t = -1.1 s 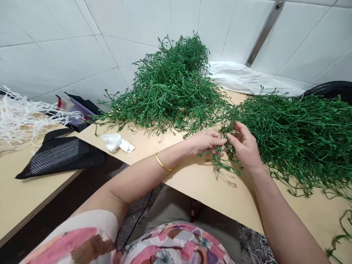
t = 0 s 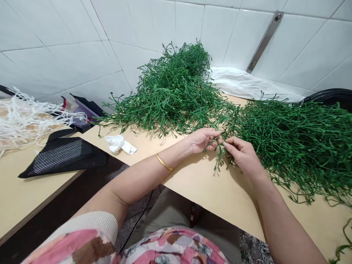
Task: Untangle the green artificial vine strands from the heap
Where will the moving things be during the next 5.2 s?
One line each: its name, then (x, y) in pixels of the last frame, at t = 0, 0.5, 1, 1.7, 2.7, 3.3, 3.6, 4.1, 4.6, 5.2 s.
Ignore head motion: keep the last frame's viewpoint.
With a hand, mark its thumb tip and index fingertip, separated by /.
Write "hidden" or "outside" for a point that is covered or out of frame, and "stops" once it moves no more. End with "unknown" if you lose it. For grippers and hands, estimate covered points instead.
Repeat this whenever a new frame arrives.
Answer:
left hand: (222, 134)/(218, 136) (221, 139)/(220, 137) (224, 140)/(219, 138) (223, 138)/(221, 135) (224, 137)/(221, 140) (223, 135)/(215, 135) (227, 137)/(219, 138) (222, 133)/(215, 135) (222, 133)/(215, 136) (226, 146)/(223, 142)
right hand: (223, 144)/(222, 148) (225, 144)/(225, 148) (226, 143)/(226, 147) (222, 149)/(222, 154) (225, 144)/(224, 144) (225, 151)/(223, 142) (226, 150)/(224, 143) (229, 145)/(225, 142) (229, 143)/(225, 142) (225, 149)/(223, 146)

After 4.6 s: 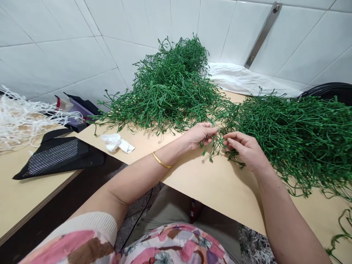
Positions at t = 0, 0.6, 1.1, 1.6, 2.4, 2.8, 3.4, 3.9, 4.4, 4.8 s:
left hand: (221, 130)/(214, 132) (224, 142)/(221, 138) (220, 134)/(215, 133) (221, 135)/(217, 138) (223, 139)/(218, 142) (224, 136)/(220, 138) (215, 140)/(218, 135) (221, 139)/(219, 137) (224, 140)/(221, 141) (225, 139)/(221, 142)
right hand: (227, 139)/(224, 138) (224, 145)/(222, 143) (239, 133)/(235, 130) (226, 140)/(222, 142) (222, 143)/(222, 144) (220, 142)/(219, 140) (227, 142)/(219, 141) (225, 144)/(222, 147) (229, 144)/(227, 146) (225, 145)/(225, 146)

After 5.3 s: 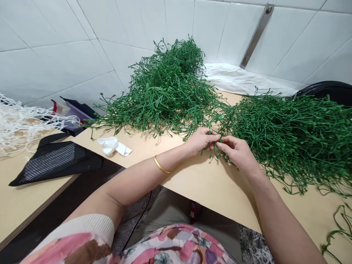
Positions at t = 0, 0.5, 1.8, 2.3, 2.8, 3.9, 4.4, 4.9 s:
small bunch of green vine strands: (215, 148) (216, 148) (216, 145) (217, 145) (218, 145) (221, 149) (219, 149) (224, 156)
left hand: (222, 137)/(218, 140) (223, 135)/(218, 141) (223, 129)/(220, 138) (223, 131)/(220, 139) (221, 133)/(217, 136) (227, 139)/(221, 141) (224, 133)/(217, 139) (230, 139)/(221, 142)
right hand: (217, 144)/(217, 146) (221, 138)/(225, 149) (226, 140)/(220, 138) (228, 136)/(220, 138) (225, 139)/(218, 141) (223, 142)/(228, 147) (222, 141)/(220, 144) (231, 145)/(233, 147)

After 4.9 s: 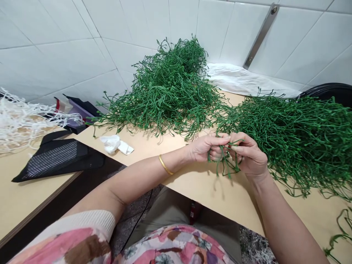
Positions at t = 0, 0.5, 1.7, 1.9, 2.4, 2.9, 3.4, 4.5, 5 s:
small bunch of green vine strands: (226, 156) (223, 153) (231, 140) (229, 142) (229, 144) (228, 149) (224, 148) stops
left hand: (232, 139)/(224, 142) (231, 138)/(220, 142) (240, 111)/(231, 121) (234, 118)/(225, 126) (226, 115)/(230, 130) (229, 121)/(231, 131) (223, 128)/(225, 131) (227, 134)/(222, 136) (224, 137)/(217, 137)
right hand: (234, 145)/(236, 147) (222, 143)/(224, 147) (306, 109)/(310, 103) (275, 125)/(268, 124) (237, 131)/(234, 129) (235, 134)/(234, 138) (231, 133)/(229, 136) (229, 134)/(226, 133) (235, 129)/(229, 134)

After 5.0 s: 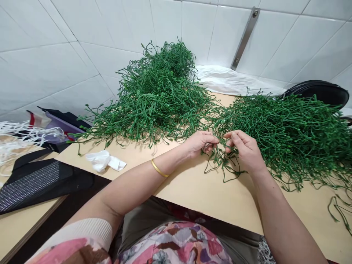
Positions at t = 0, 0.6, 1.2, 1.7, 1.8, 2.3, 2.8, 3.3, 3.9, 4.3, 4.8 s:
left hand: (220, 142)/(214, 142) (219, 141)/(214, 142) (220, 143)/(218, 142) (221, 143)/(217, 144) (221, 142)/(217, 145) (223, 138)/(216, 141) (213, 129)/(212, 131) (212, 128)/(212, 130) (215, 129)/(213, 132) (219, 133)/(210, 136) (223, 140)/(219, 140)
right hand: (231, 134)/(225, 139) (223, 142)/(223, 144) (222, 142)/(223, 148) (225, 141)/(222, 143) (224, 143)/(223, 143) (225, 143)/(225, 146) (230, 143)/(226, 140) (224, 141)/(221, 129) (225, 140)/(222, 142) (222, 141)/(222, 138) (214, 145)/(214, 148)

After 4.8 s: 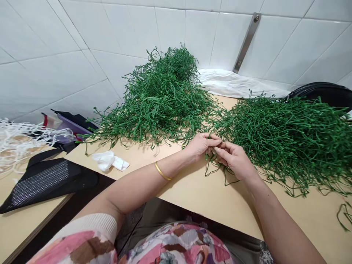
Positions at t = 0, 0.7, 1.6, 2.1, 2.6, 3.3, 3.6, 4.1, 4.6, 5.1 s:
left hand: (223, 142)/(220, 142) (223, 139)/(222, 135) (217, 127)/(216, 138) (220, 133)/(219, 136) (219, 138)/(219, 135) (221, 146)/(218, 143) (223, 142)/(216, 142) (226, 147)/(219, 145) (222, 144)/(217, 144) (218, 138)/(214, 138)
right hand: (214, 147)/(215, 150) (218, 146)/(219, 149) (227, 153)/(223, 161) (238, 139)/(232, 137) (224, 150)/(221, 146) (231, 145)/(228, 144) (229, 145)/(226, 146) (227, 144)/(224, 145) (229, 143)/(227, 145) (220, 147)/(217, 143)

